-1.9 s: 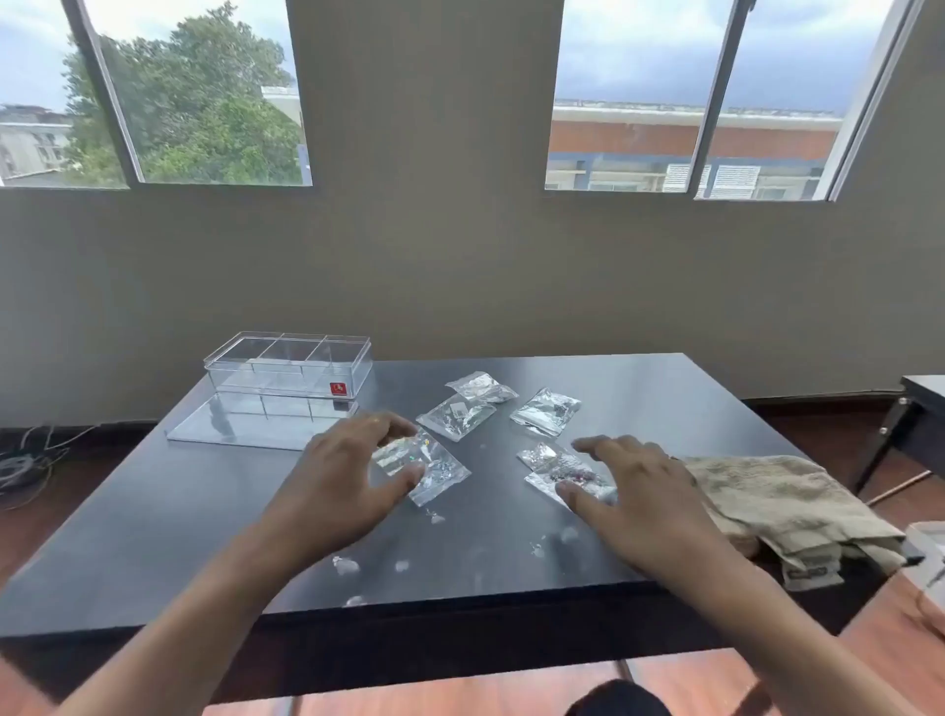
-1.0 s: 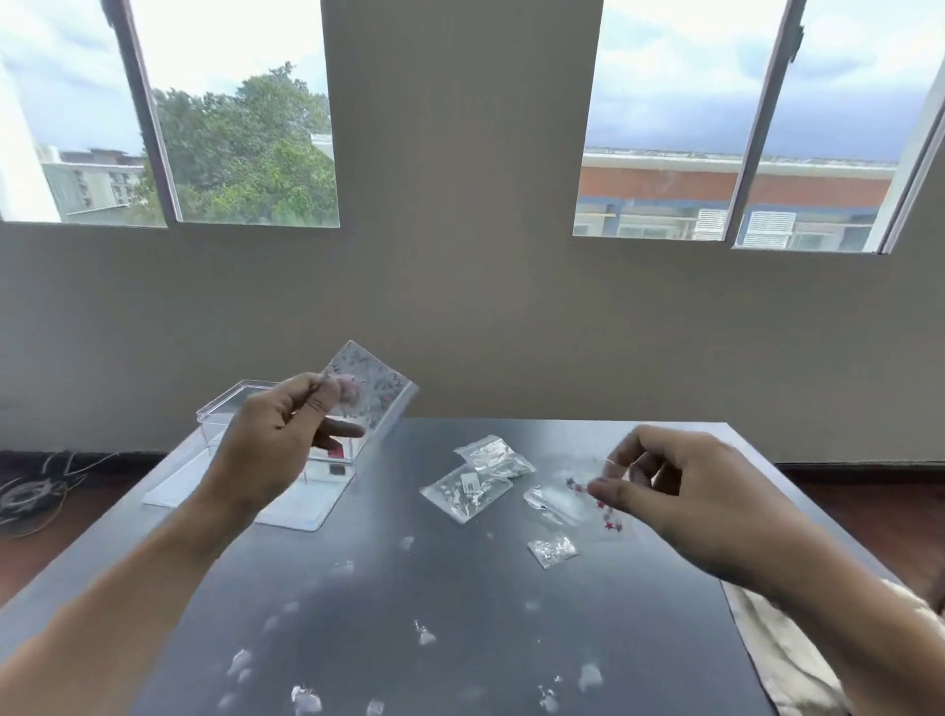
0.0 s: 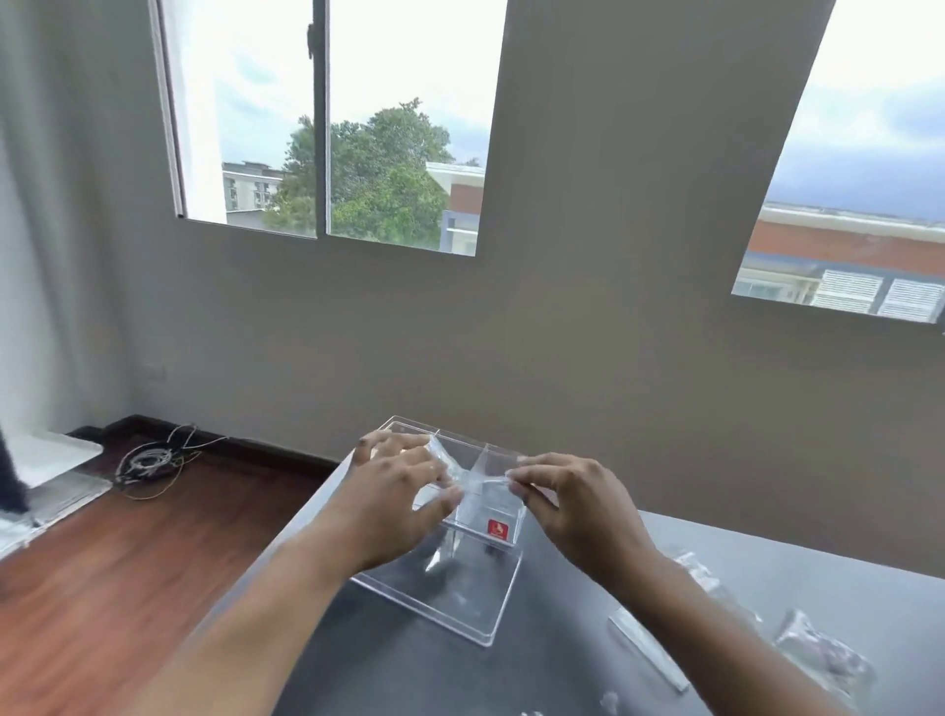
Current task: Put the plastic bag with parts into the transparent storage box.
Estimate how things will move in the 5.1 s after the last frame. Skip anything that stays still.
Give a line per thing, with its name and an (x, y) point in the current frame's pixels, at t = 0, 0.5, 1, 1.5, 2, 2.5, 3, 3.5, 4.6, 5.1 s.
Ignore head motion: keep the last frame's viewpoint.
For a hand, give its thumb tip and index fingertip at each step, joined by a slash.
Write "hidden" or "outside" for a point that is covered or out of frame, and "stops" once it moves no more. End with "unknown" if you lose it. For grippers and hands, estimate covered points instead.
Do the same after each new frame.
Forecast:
clear plastic bag with multicolored parts: (440, 459) (442, 464) (459, 488) (459, 488) (459, 488) (459, 488) (459, 488) (459, 488) hidden hidden
clear plastic bag with red parts: (489, 487) (484, 499) (497, 509) (497, 509) (497, 509) (497, 509) (497, 509) (497, 509) hidden hidden
clear plastic bag with metal parts: (648, 648) (648, 648) (648, 648) (648, 648) (678, 634) (660, 610) (464, 438) (467, 450) (452, 449) (452, 456)
small clear zip bag: (709, 580) (709, 580) (709, 580) (709, 580) (700, 569) (704, 532) (695, 500) (644, 526) (508, 478) (494, 495)
left hand: (459, 488)/(448, 487) (433, 466)/(428, 483) (451, 467)/(446, 470) (614, 618)/(616, 591) (719, 652)/(652, 576) (655, 612)/(637, 605) (441, 449)/(440, 445) (443, 459)/(435, 457) (455, 452)/(431, 471) (442, 459)/(449, 439)
right hand: (515, 476)/(509, 477) (473, 515)/(490, 517) (514, 502)/(507, 487) (722, 549)/(723, 537) (701, 597)/(714, 531) (711, 544)/(732, 542) (719, 510)/(721, 514) (656, 540)/(673, 545) (536, 490)/(536, 496) (494, 518)/(497, 513)

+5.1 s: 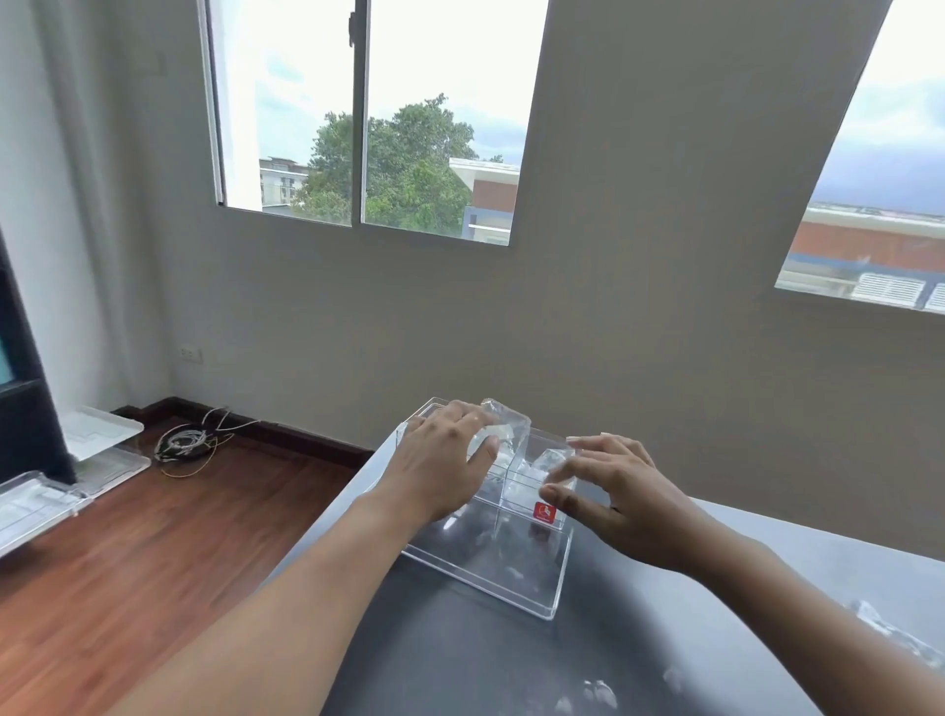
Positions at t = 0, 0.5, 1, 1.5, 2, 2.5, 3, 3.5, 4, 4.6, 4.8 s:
clear plastic bag with metal parts: (499, 434) (503, 445) (500, 429) (494, 450) (502, 456) (506, 461) (495, 468) (486, 455) (487, 466) stops
small clear zip bag: (548, 471) (536, 482) (534, 481) stops
left hand: (493, 435)/(498, 416) (486, 441)/(513, 411) (487, 409)/(495, 396) (476, 412)/(486, 404) (475, 430)/(498, 429) (531, 473)/(483, 470) (512, 440)/(507, 443) (501, 442)/(487, 441) (498, 463)/(505, 456) (511, 482)/(504, 473) (510, 482)/(491, 459)
right hand: (551, 491)/(549, 490) (533, 494)/(541, 515) (533, 493)/(542, 512) (532, 492)/(544, 513) (532, 492)/(543, 513) (533, 492)/(532, 507) (531, 492)/(538, 510) stops

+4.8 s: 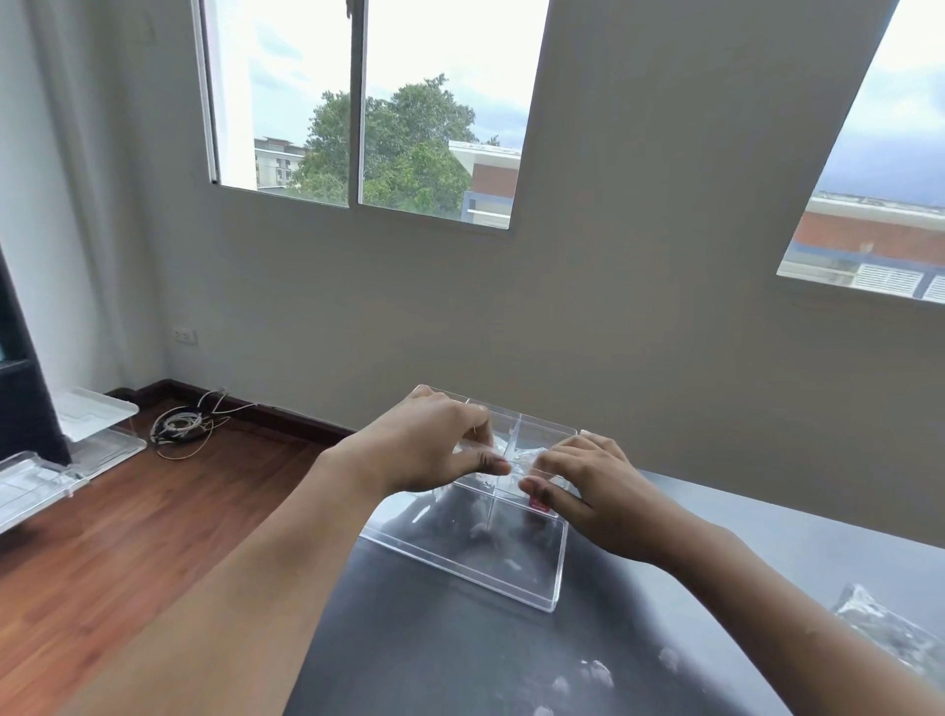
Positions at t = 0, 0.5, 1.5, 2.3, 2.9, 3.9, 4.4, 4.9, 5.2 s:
small clear zip bag: (526, 464) (527, 463) (535, 465) (535, 469) (549, 474) stops
shiny plastic bag with silver parts: (889, 629) (889, 629) (889, 629) (889, 629) (889, 629) (920, 653) (905, 644) (883, 649) (886, 647)
left hand: (508, 464)/(489, 442) (495, 432)/(480, 449) (494, 451)/(497, 444) (480, 444)/(491, 439) (535, 448)/(486, 461) (882, 655)/(909, 638) (821, 611)/(868, 646) (875, 686)/(862, 630) (872, 659)/(850, 630)
right hand: (526, 475)/(538, 493) (531, 475)/(540, 491) (536, 476)/(559, 496) (537, 484)/(556, 502) (554, 491)/(553, 470) outside outside outside outside

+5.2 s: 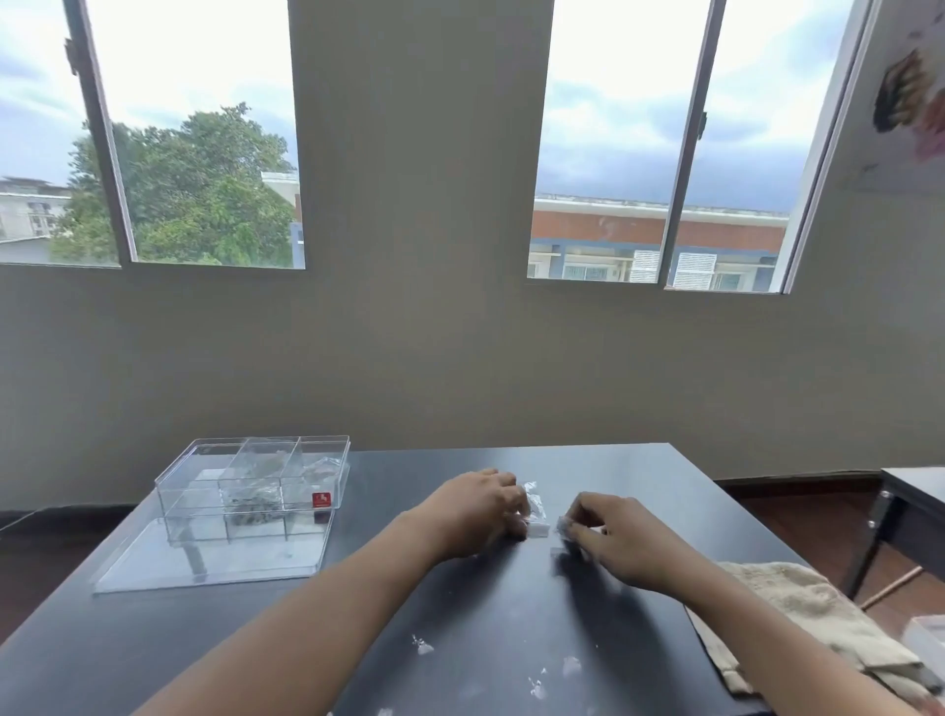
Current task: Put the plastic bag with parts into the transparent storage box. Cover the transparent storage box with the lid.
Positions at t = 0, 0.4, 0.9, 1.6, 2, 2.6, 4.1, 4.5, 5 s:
shiny plastic bag with silver parts: (529, 511) (498, 516) (192, 447) (180, 471) (169, 474) (177, 489) stops
tiny plastic bag with parts: (565, 528) (545, 478) (326, 404) (232, 447) hidden hidden hidden hidden hidden
transparent box lid: (216, 554) (216, 554) (216, 554) (216, 554) (216, 554) (216, 554) (227, 418) (245, 419) (254, 439)
left hand: (522, 521)/(519, 509) (481, 494)/(480, 501) (199, 445)/(205, 432) (204, 471)/(188, 469) (202, 479)/(182, 470) (200, 529)/(190, 514) (160, 420)/(128, 395) (191, 411)/(138, 385) (179, 438)/(177, 412)
right hand: (566, 521)/(576, 539) (541, 474)/(549, 492) (322, 404)/(334, 405) (219, 451)/(217, 457) (208, 466)/(225, 483) (252, 540)/(265, 528) (288, 404)/(307, 379) (319, 459)/(304, 349) (284, 484)/(305, 417)

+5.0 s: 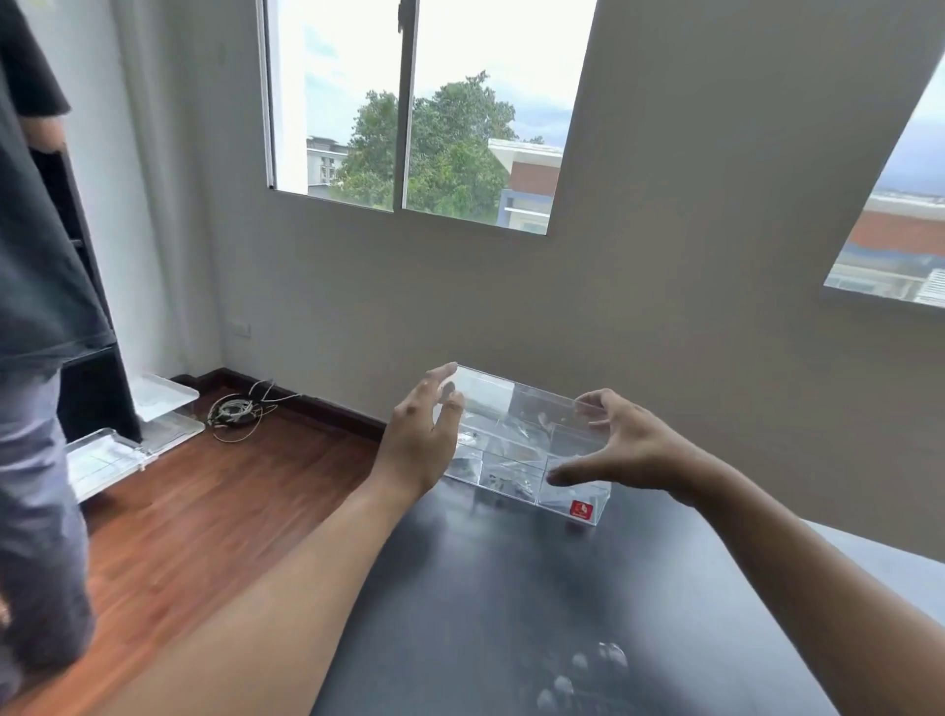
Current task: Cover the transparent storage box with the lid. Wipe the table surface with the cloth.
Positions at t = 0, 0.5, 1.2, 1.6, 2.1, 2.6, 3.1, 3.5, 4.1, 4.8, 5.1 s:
transparent box lid: (521, 416) (526, 435) stops
beige cloth: hidden hidden hidden hidden outside outside outside outside outside outside (729, 643)
left hand: (456, 394)/(456, 365) (453, 411)/(460, 395) (453, 410)/(465, 397) (480, 438)/(486, 410) (691, 558)/(698, 538) outside outside outside outside (530, 597)/(526, 571) (502, 625)/(503, 572)
right hand: (553, 482)/(572, 406) (550, 494)/(565, 426) (566, 505)/(567, 432) (599, 521)/(623, 427) (918, 628)/(889, 550) outside outside outside outside outside/(638, 693) (707, 641)/(681, 580)

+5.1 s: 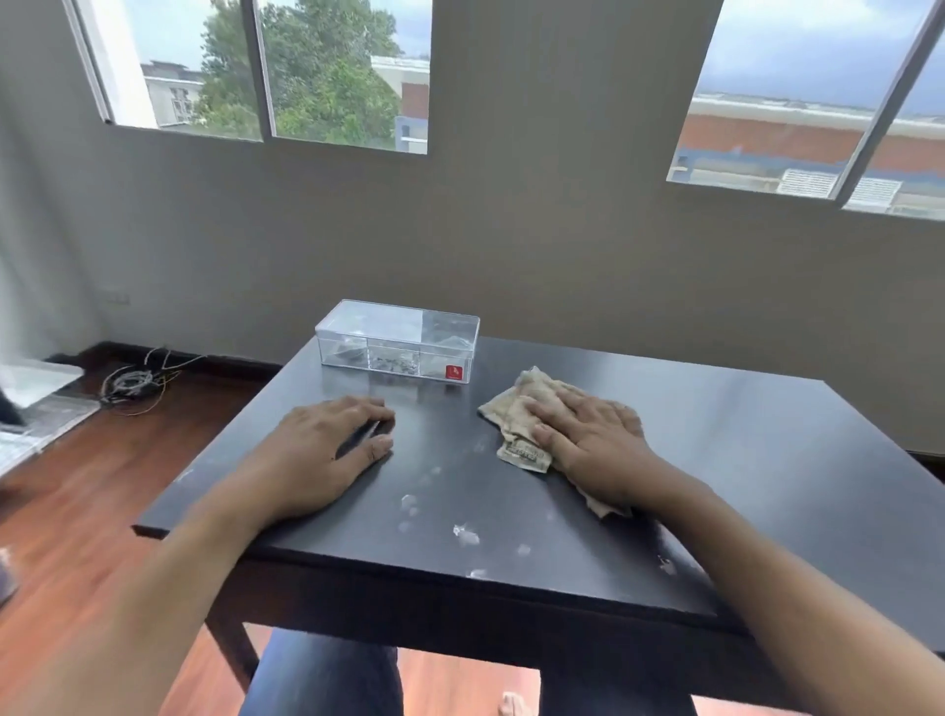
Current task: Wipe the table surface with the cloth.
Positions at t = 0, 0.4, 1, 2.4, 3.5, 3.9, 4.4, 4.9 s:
beige cloth: (558, 431) (563, 425) (539, 434) (468, 483) (638, 433) (788, 388) (679, 514) (797, 515)
left hand: (386, 440)/(392, 418) (387, 443)/(396, 413) (382, 442)/(392, 414) (400, 436)/(404, 403) (550, 418)/(566, 415) (546, 422)/(565, 415) (559, 433)/(573, 426) (705, 478)/(683, 455)
right hand: (536, 427)/(525, 399) (538, 419)/(534, 392) (506, 432)/(512, 400) (430, 480)/(453, 430) (623, 438)/(619, 403) (752, 371)/(766, 363) (696, 532)/(666, 474) (801, 526)/(793, 473)

